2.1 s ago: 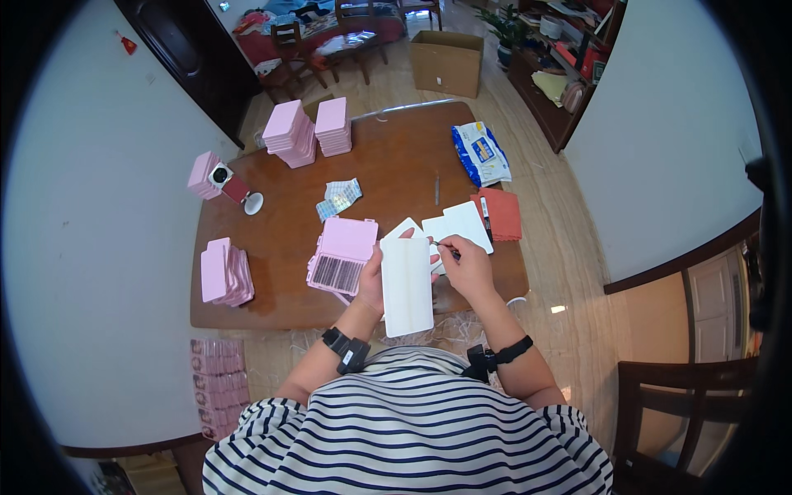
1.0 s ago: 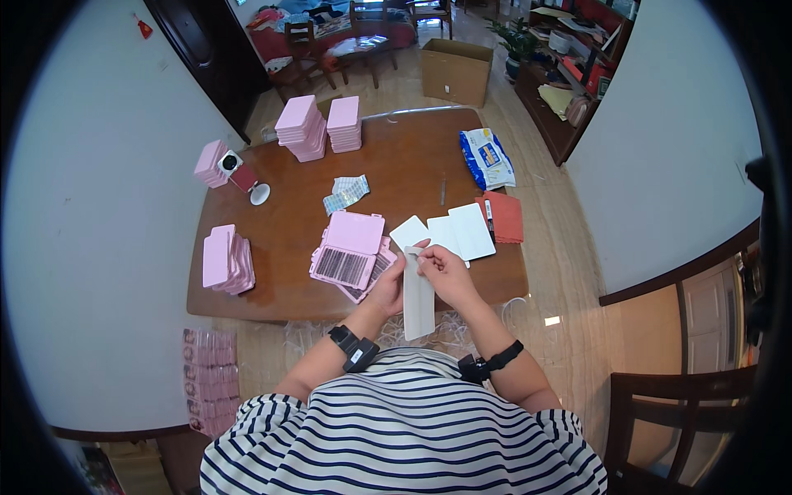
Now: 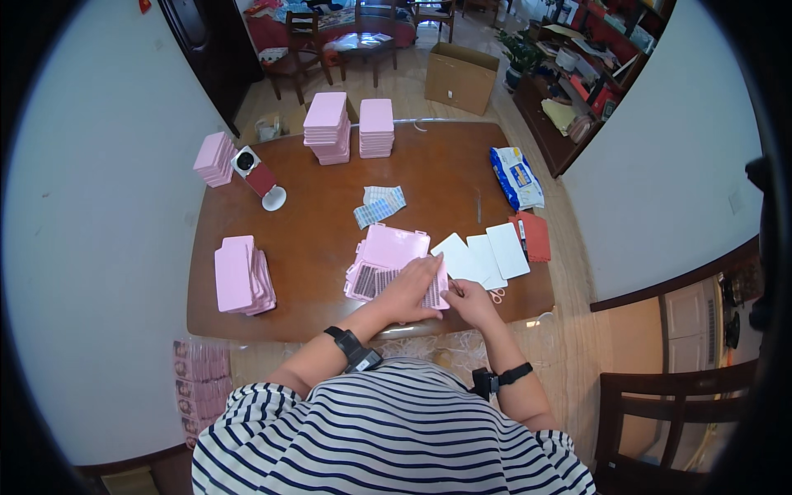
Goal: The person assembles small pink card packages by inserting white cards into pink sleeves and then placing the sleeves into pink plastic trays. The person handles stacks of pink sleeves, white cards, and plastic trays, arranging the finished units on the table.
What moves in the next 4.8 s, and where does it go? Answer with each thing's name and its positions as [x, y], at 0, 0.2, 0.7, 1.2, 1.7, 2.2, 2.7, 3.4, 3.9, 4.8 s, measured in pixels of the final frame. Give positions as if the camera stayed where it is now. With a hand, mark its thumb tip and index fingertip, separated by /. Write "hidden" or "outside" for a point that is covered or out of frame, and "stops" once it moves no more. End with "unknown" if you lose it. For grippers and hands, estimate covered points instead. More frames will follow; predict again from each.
pink eyelash card with white back: [421, 287] [437, 295] [464, 295] [407, 255] [407, 256] [406, 257] [405, 254] [405, 261] hidden hidden
pink hinged plastic case: [385, 261] [398, 265] [400, 265] [404, 284] [403, 285] [402, 285] [399, 283] [402, 293] [391, 321] [337, 282]
dark tweezers: [455, 287] [481, 307] [472, 287] [462, 265] [462, 264] [461, 268] hidden hidden hidden [387, 320]
left hand: [438, 310]/[438, 255] [394, 249]/[377, 228] [373, 235]/[383, 232] [360, 246]/[375, 239] [360, 249]/[374, 242] [361, 249]/[375, 245] [367, 250]/[375, 238] [341, 246]/[378, 249] [372, 321]/[398, 305] [349, 291]/[354, 275]
right hand: [443, 292]/[445, 291] [471, 307]/[476, 300] [494, 314]/[493, 310] [446, 263]/[445, 262] [447, 263]/[447, 260] [447, 265]/[448, 262] [451, 269]/[462, 258] [445, 278]/[443, 275] [449, 286]/[443, 259] [370, 301]/[360, 280]

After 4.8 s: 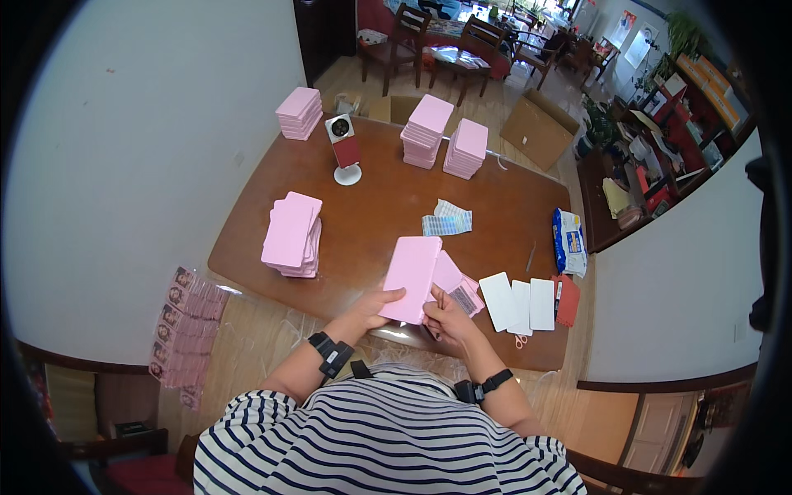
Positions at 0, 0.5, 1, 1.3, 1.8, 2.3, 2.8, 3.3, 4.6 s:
pink eyelash card with white back: [499, 301] [498, 303] [490, 286] [474, 286] [464, 295] [459, 301] [470, 314] [473, 319] [460, 312]
pink hinged plastic case: [411, 280] [356, 268] stops
dark tweezers: [431, 329] [451, 339] [470, 348] [481, 353] [491, 306] [467, 343] [513, 301] [513, 297] [497, 387]
left hand: [405, 290]/[412, 276] [349, 285]/[334, 260] [436, 259]/[436, 249] [448, 252]/[465, 232] [437, 250]/[470, 241] [438, 249]/[475, 253] [447, 253]/[490, 263] [449, 257]/[494, 269] [438, 268]/[467, 276]
right hand: [423, 307]/[417, 284] [506, 327]/[502, 334] [501, 321]/[502, 328] [480, 324]/[483, 335] [492, 310]/[491, 314] [469, 347]/[469, 347] [509, 299]/[509, 300] [510, 294]/[511, 296] [491, 389]/[499, 387]

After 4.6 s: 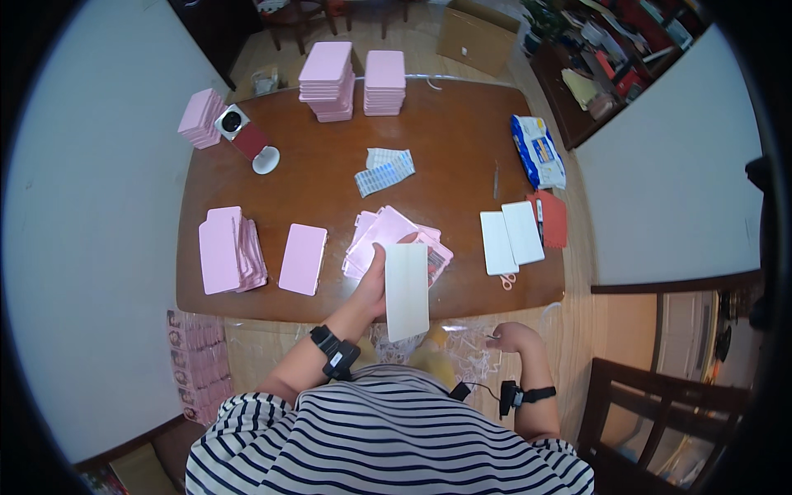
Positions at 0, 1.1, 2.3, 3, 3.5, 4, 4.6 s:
pink eyelash card with white back: [407, 291] [435, 283] [474, 303] [448, 256] [430, 254] stops
pink hinged plastic case: [386, 235] [386, 235] [399, 257] [428, 278] stops
dark tweezers: [494, 338] [465, 339] [517, 312] [508, 263] [492, 255] [491, 257] hidden
left hand: [374, 239]/[415, 234] [407, 224]/[447, 223] [356, 260]/[348, 264] [371, 239]/[387, 229] [374, 245]/[392, 237] stops
right hand: [488, 343]/[497, 337] [458, 342]/[463, 344] [505, 310]/[505, 305] [494, 259]/[492, 253] [475, 253]/[476, 247] [475, 254]/[476, 247] [477, 251]/[487, 238]

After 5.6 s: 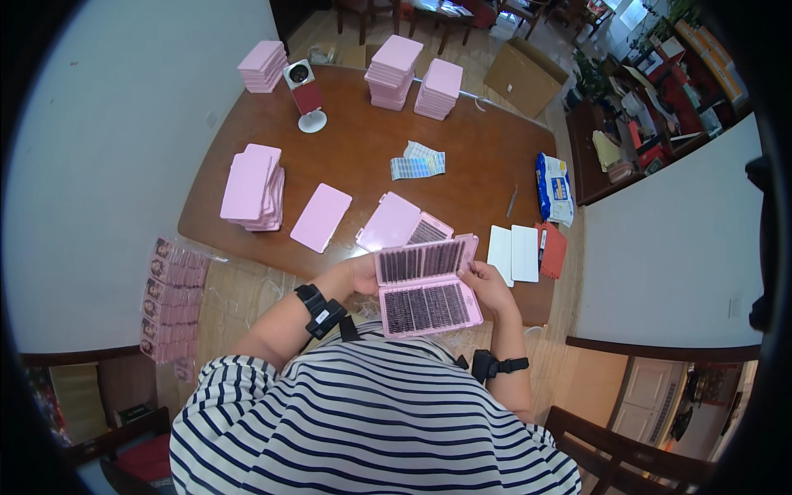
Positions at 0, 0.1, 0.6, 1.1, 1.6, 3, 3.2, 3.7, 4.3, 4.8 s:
pink eyelash card with white back: [525, 254] [525, 254] [525, 254] [525, 254] [524, 251] [414, 251] [421, 267] [410, 250] [419, 254] [434, 271]
pink hinged plastic case: [427, 287] [427, 297] [428, 275] [389, 239] [327, 222] [314, 219] stops
dark tweezers: hidden hidden [480, 269] hidden hidden hidden [447, 254] [446, 277] [444, 306] [482, 260]
left hand: [407, 254]/[420, 264] [411, 271]/[422, 282] [413, 274]/[427, 263] [378, 246]/[389, 236] [320, 230]/[310, 212] [390, 216]/[412, 204] [400, 229]/[431, 222] [377, 203]/[419, 199] [392, 204]/[431, 203] [404, 215]/[450, 219]
right hand: [457, 274]/[454, 270] [463, 279]/[453, 268] [462, 264]/[462, 234] [390, 271]/[391, 237] [509, 275]/[534, 272] [438, 273]/[439, 271] [443, 253]/[442, 254] [447, 320]/[450, 325] [439, 312]/[443, 311] [474, 259]/[476, 257]

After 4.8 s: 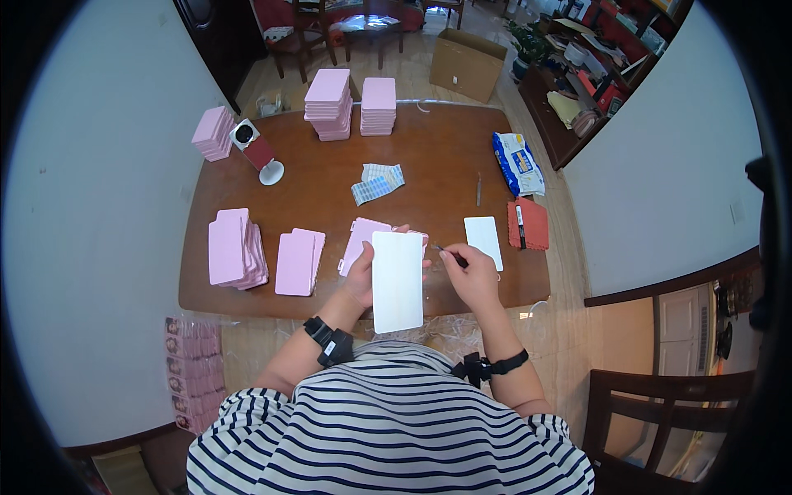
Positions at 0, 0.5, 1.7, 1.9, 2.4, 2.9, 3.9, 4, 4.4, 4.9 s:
pink eyelash card with white back: [397, 281] [393, 285] [360, 255] [307, 243] [339, 266] [385, 254] [472, 260] [498, 252] [463, 248] [462, 240]
pink hinged plastic case: [368, 241] [368, 241] [368, 241] [368, 241] [368, 241] [368, 241] [390, 245] [394, 244] [407, 245] [397, 243]
dark tweezers: [454, 256] [445, 252] [442, 316] [431, 309] [408, 295] [431, 277] [509, 273] [515, 271] [502, 263] [508, 258]
left hand: [361, 237]/[409, 228] [361, 240]/[409, 227] [328, 227]/[355, 212] [273, 228]/[295, 211] [340, 256]/[344, 245] [413, 292]/[402, 235] [350, 245]/[346, 249] [350, 240]/[343, 242] [372, 240]/[367, 243] [370, 227]/[368, 226]
right hand: [446, 258]/[448, 255] [436, 249]/[440, 251] [434, 320]/[435, 321] [481, 365]/[486, 357] [412, 299]/[410, 291] [418, 277]/[418, 277] [502, 272]/[503, 268] [508, 268]/[510, 261] [494, 261]/[495, 257] [499, 252]/[501, 249]

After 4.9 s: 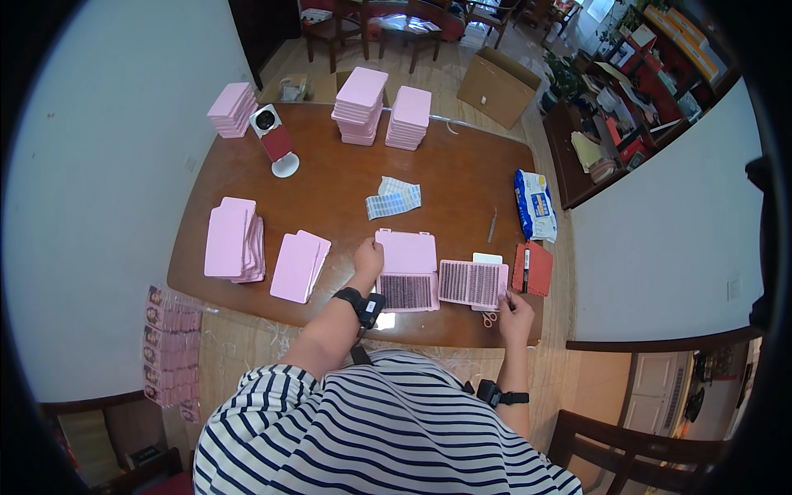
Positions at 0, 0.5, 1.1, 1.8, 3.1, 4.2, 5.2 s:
pink eyelash card with white back: [473, 283] [433, 252] [428, 254] [429, 256] [386, 291] hidden hidden
pink hinged plastic case: [406, 271] [424, 279] [423, 285] [424, 286] [392, 311] [362, 302] [302, 269]
dark tweezers: [510, 303] [483, 274] [480, 277] [474, 279] hidden [394, 265] [481, 299]
left hand: [378, 243]/[375, 241] [385, 236]/[401, 230] [382, 241]/[398, 236] [383, 243]/[401, 237] [359, 260]/[388, 285] [360, 288]/[373, 285] [297, 271]/[279, 253]
right hand: [503, 296]/[504, 293] [470, 267]/[468, 262] [467, 268]/[466, 265] [466, 274]/[469, 268] [432, 298]/[428, 281] [372, 271]/[364, 257] [468, 302]/[500, 296]

